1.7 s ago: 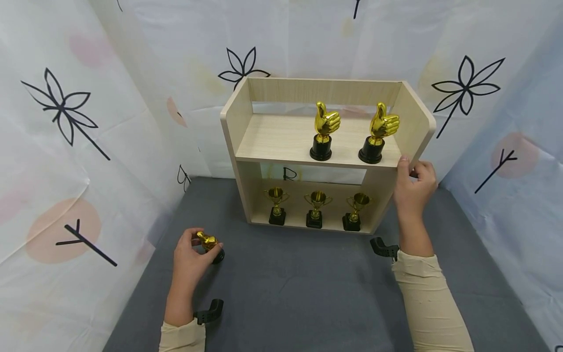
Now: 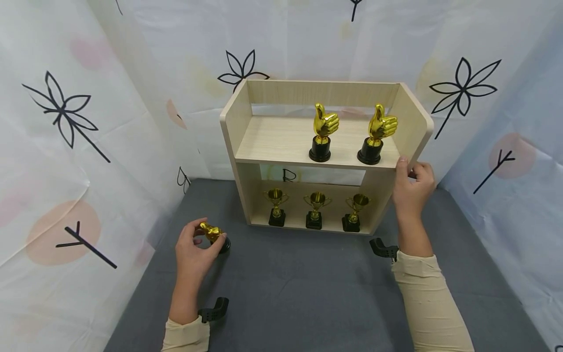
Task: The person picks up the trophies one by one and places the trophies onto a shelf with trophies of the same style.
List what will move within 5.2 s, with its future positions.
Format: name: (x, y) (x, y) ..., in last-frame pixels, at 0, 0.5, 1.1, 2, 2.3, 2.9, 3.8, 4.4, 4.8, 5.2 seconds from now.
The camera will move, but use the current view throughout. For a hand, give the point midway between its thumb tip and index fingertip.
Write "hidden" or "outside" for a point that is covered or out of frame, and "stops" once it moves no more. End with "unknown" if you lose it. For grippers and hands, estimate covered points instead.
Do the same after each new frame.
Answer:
gold thumbs-up trophy with black base: (217, 239) (219, 237) (221, 237) (225, 233) (228, 231) (231, 228) (233, 226) (237, 223) (241, 221) (245, 218)
left hand: (213, 229) (212, 227) (214, 228) (220, 222) (222, 220) (225, 218) (228, 215) (233, 212) (237, 210) (242, 206)

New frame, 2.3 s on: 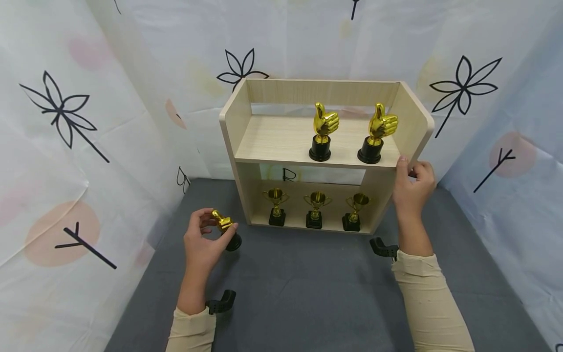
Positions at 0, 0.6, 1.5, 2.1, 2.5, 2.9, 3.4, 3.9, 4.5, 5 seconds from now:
gold thumbs-up trophy with black base: (228, 231) (231, 228) (233, 226) (237, 223) (241, 221) (245, 218) (250, 215) (255, 211) (257, 204) (260, 199)
left hand: (222, 220) (225, 218) (228, 215) (233, 212) (237, 210) (242, 206) (247, 204) (251, 199) (253, 192) (257, 188)

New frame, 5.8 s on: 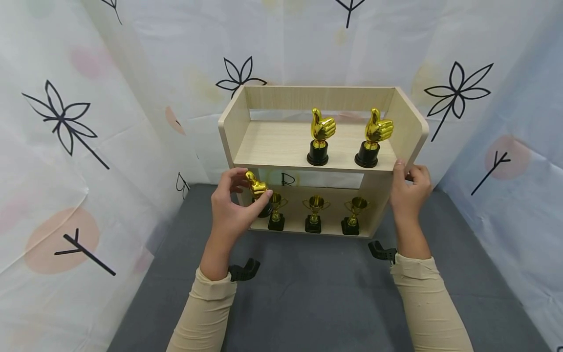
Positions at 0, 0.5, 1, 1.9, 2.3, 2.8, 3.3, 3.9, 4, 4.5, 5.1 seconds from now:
gold thumbs-up trophy with black base: (260, 195) (261, 189) (261, 185) (265, 174) (265, 168) (266, 160) (269, 152) (271, 146) (271, 145) (272, 139) (272, 136)
left hand: (257, 183) (258, 177) (257, 172) (260, 160) (262, 153) (264, 145) (268, 138) (272, 130) (272, 128) (272, 122) (272, 117)

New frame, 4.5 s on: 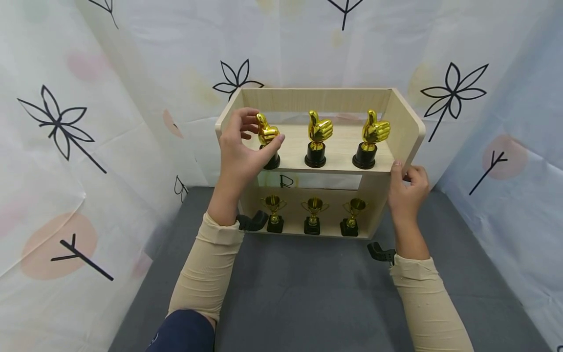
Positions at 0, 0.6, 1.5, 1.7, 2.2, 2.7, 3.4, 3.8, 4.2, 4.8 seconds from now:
left hand: (269, 125) (269, 119) (268, 119) (268, 120) (269, 123) (269, 126) (270, 136) (265, 142) (263, 147) (263, 152)

